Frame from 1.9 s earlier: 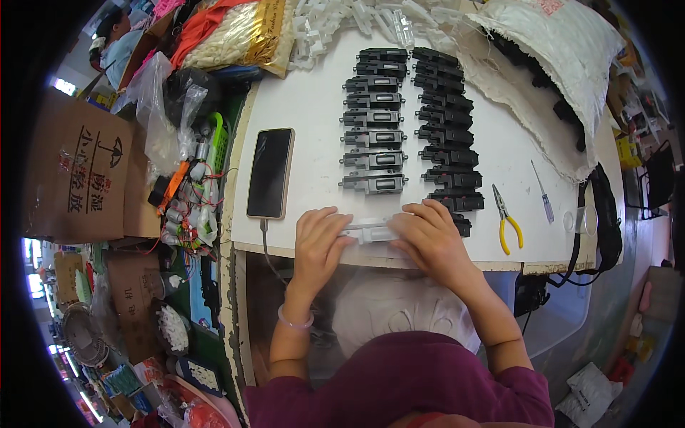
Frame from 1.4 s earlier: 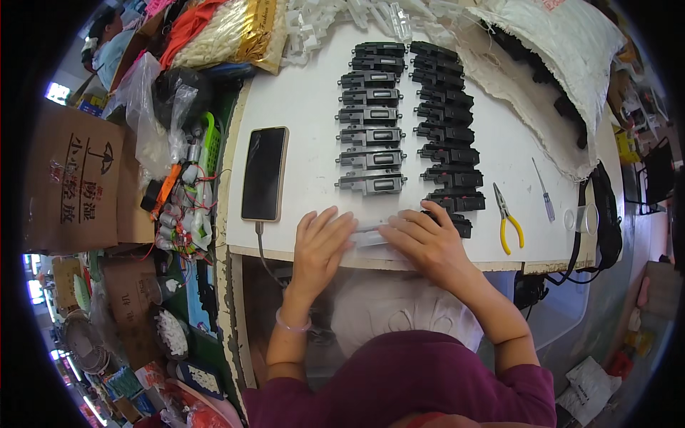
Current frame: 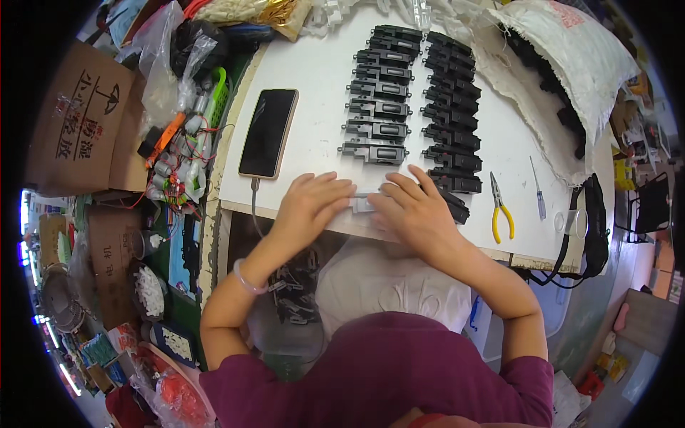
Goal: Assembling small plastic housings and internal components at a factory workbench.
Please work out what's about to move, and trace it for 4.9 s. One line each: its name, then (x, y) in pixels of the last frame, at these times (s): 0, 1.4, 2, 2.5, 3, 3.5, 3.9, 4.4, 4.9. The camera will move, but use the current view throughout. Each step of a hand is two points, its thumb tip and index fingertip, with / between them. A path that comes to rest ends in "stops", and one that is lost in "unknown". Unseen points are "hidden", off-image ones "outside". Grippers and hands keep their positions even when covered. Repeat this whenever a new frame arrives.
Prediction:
black gearbox housing: (362, 204) (377, 234) (422, 259) (416, 250) (295, 284) hidden hidden hidden hidden
translucent white cover: (362, 202) (376, 248) (418, 269) (414, 259) (284, 284) hidden hidden hidden hidden
black gearbox housing: (455, 209) (455, 209) (455, 209) (455, 209) (455, 209) (455, 209) (441, 205) (445, 218) (444, 219)
black plastic cover: (455, 207) (455, 207) (455, 207) (455, 207) (455, 207) (455, 207) (439, 204) (441, 214) (607, 315)
left hand: (342, 204)/(351, 187) (333, 241)/(338, 220) (418, 262)/(415, 239) (403, 271)/(413, 232) (282, 300)/(291, 264) (300, 301)/(305, 285) (403, 209)/(403, 180) (412, 220)/(414, 201) (411, 224)/(412, 206)
right hand: (383, 215)/(373, 196) (404, 258)/(402, 227) (421, 273)/(429, 245) (412, 277)/(429, 238) (431, 297)/(428, 286) (536, 413)/(544, 403) (455, 226)/(465, 207) (460, 237)/(465, 219) (597, 325)/(605, 328)

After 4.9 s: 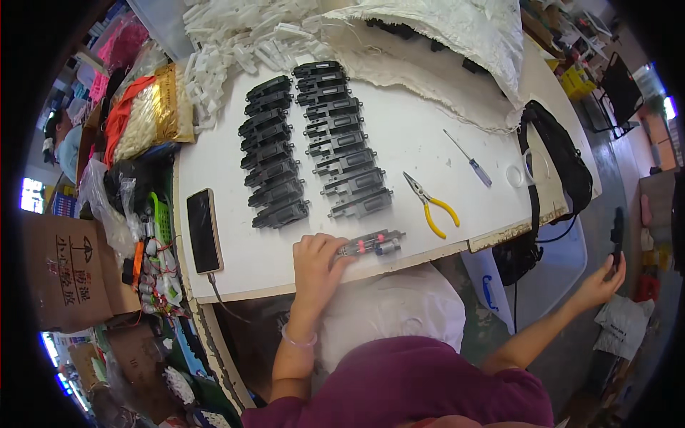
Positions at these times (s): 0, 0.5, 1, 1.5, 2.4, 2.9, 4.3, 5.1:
black gearbox housing: (369, 245) (373, 247) (373, 247) (373, 247) (376, 249) (380, 252) (354, 281) (368, 278)
translucent white cover: hidden hidden hidden (349, 240) (375, 248) (380, 251) (357, 290) (367, 286)
left hand: (352, 258)/(344, 243) (269, 93)/(267, 83) (276, 52)/(264, 48) (355, 246)/(342, 219) (356, 261)/(363, 244) (356, 260)/(361, 246) (342, 299)/(328, 273) (352, 287)/(349, 272)
right hand: (610, 257)/(621, 255) (515, 194)/(519, 180) (496, 201)/(494, 191) (388, 248)/(381, 219) (400, 256)/(394, 241) (403, 255)/(395, 244) (393, 285)/(387, 260) (385, 291)/(379, 263)

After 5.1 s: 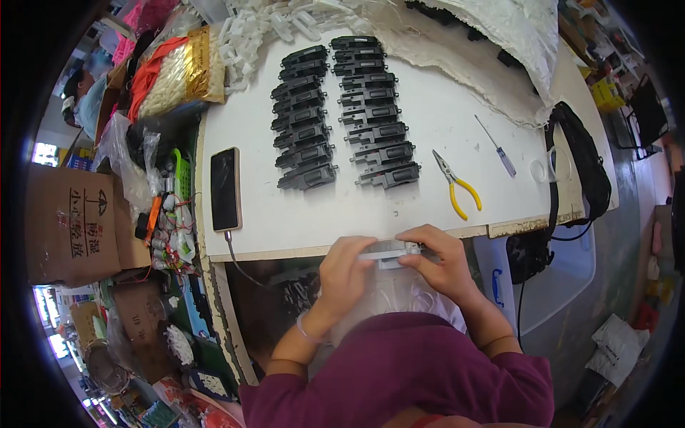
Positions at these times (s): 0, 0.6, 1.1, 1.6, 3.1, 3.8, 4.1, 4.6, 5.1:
black gearbox housing: (390, 249) (385, 242) (286, 313) hidden hidden hidden hidden hidden hidden
translucent white cover: (387, 257) (385, 251) (280, 315) hidden hidden hidden hidden hidden hidden
black gearbox housing: (390, 177) (390, 177) (390, 177) (390, 182) (394, 205) (399, 209) stops
left hand: (373, 256)/(371, 240) (381, 265)/(375, 231) (281, 330)/(275, 308) (364, 221)/(359, 189) (338, 26)/(351, 13) (398, 203)/(409, 176) (387, 222)/(392, 186) (385, 220)/(394, 192) (382, 222)/(394, 196)
right hand: (404, 264)/(402, 235) (388, 266)/(395, 226) (428, 223)/(427, 196) (415, 195)/(412, 178) (522, 191)/(521, 180) (423, 209)/(431, 178) (421, 216)/(422, 195) (422, 215)/(421, 198) (426, 219)/(415, 207)

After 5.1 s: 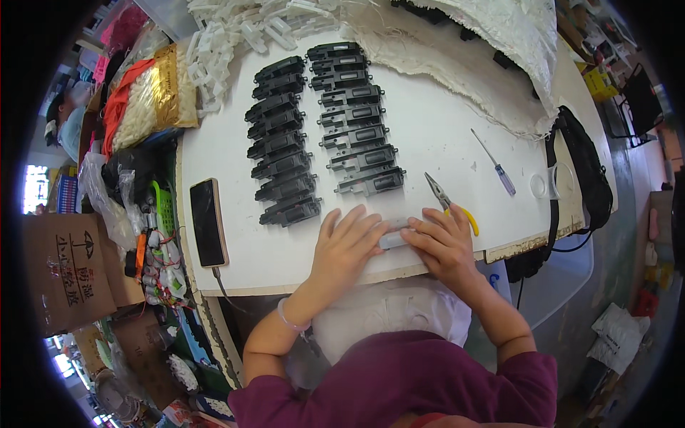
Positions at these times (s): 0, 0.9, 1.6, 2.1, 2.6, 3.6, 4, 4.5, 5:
black gearbox housing: (394, 235) (385, 226) (368, 277) hidden hidden hidden hidden hidden hidden
translucent white cover: (394, 234) (385, 227) (368, 289) hidden hidden hidden hidden hidden hidden
black gearbox housing: (371, 182) (371, 182) (371, 182) (374, 182) (397, 232) (392, 235) (392, 235) (394, 237) (402, 234)
translucent white cover: hidden hidden hidden hidden hidden hidden (359, 180) (394, 232) (402, 232)
left hand: (373, 249)/(385, 223) (364, 231)/(372, 208) (339, 291)/(342, 277) (323, 337)/(329, 307) (379, 248)/(380, 205) (304, 15)/(309, 8) (357, 196)/(349, 175) (372, 253)/(373, 205) (374, 245)/(388, 227)
right hand: (419, 243)/(407, 233) (404, 236)/(397, 218) (387, 298)/(379, 272) (400, 191)/(397, 169) (429, 242)/(428, 223) (523, 209)/(528, 196) (419, 217)/(413, 173) (425, 234)/(420, 217) (423, 239)/(418, 225)

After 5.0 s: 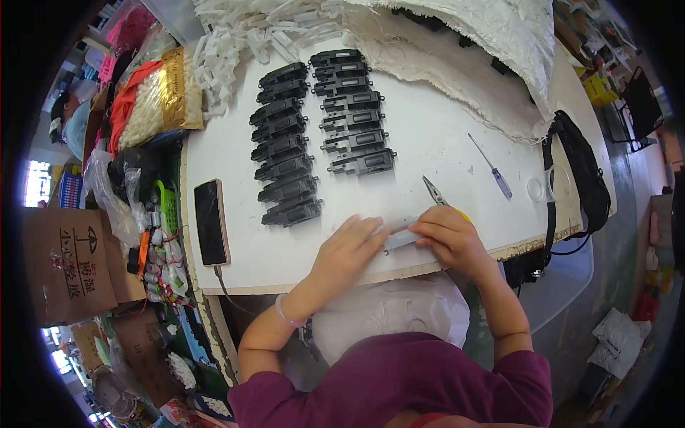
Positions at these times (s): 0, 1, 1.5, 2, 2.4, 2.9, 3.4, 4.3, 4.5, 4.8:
black gearbox housing: (364, 163) (359, 165) (389, 230) (387, 232) (387, 232) (387, 232) (392, 234) (393, 236) stops
translucent white cover: hidden hidden hidden hidden (304, 14) (363, 215) (391, 231) (393, 232) (392, 235) (395, 228)
left hand: (373, 247)/(386, 229) (303, 334)/(306, 328) (369, 245)/(373, 196) (311, 77)/(324, 51) (301, 20)/(300, 15) (341, 233)/(339, 200) (362, 246)/(375, 232) (366, 247)/(373, 234) stops
right hand: (420, 242)/(416, 228) (392, 172)/(387, 151) (418, 244)/(416, 223) (607, 269)/(615, 261) (523, 203)/(525, 189) (411, 226)/(402, 205) (418, 241)/(412, 229) (415, 243)/(408, 227) (414, 243)/(409, 227) (429, 242)/(426, 227)

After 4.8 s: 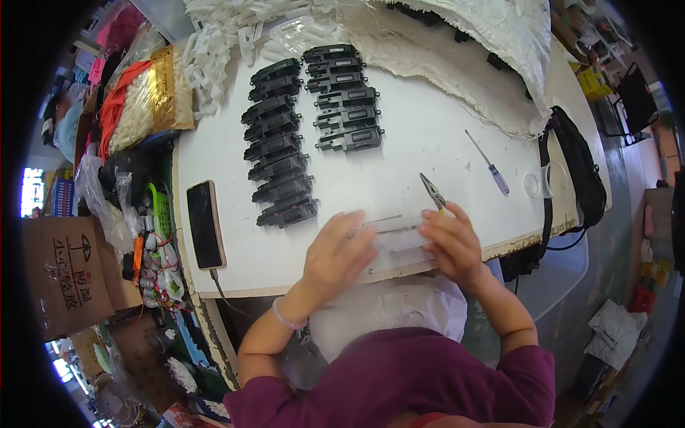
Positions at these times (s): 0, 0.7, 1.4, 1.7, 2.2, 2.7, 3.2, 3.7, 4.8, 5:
black gearbox housing: (394, 238) (393, 232) (392, 232) (384, 235) (372, 237) (372, 238) (381, 232) (390, 234) stops
translucent white cover: (392, 226) (463, 163) stops
metal shaft with pink gears: hidden (385, 227) (379, 225) (343, 244) (343, 250) (341, 250) (339, 251) (378, 233) (380, 234) hidden
left hand: (366, 250)/(371, 229) (370, 238)/(368, 225) (364, 240)/(361, 229) (330, 251)/(325, 241) (333, 258)/(328, 252) unknown
right hand: (427, 240)/(423, 225) (405, 217)/(403, 209) (399, 219)/(396, 212) (394, 225)/(389, 220) (395, 231)/(391, 233) (397, 232)/(394, 230) (398, 220)/(391, 216) (397, 223)/(397, 216) (401, 227)/(400, 223) (401, 227)/(400, 223)

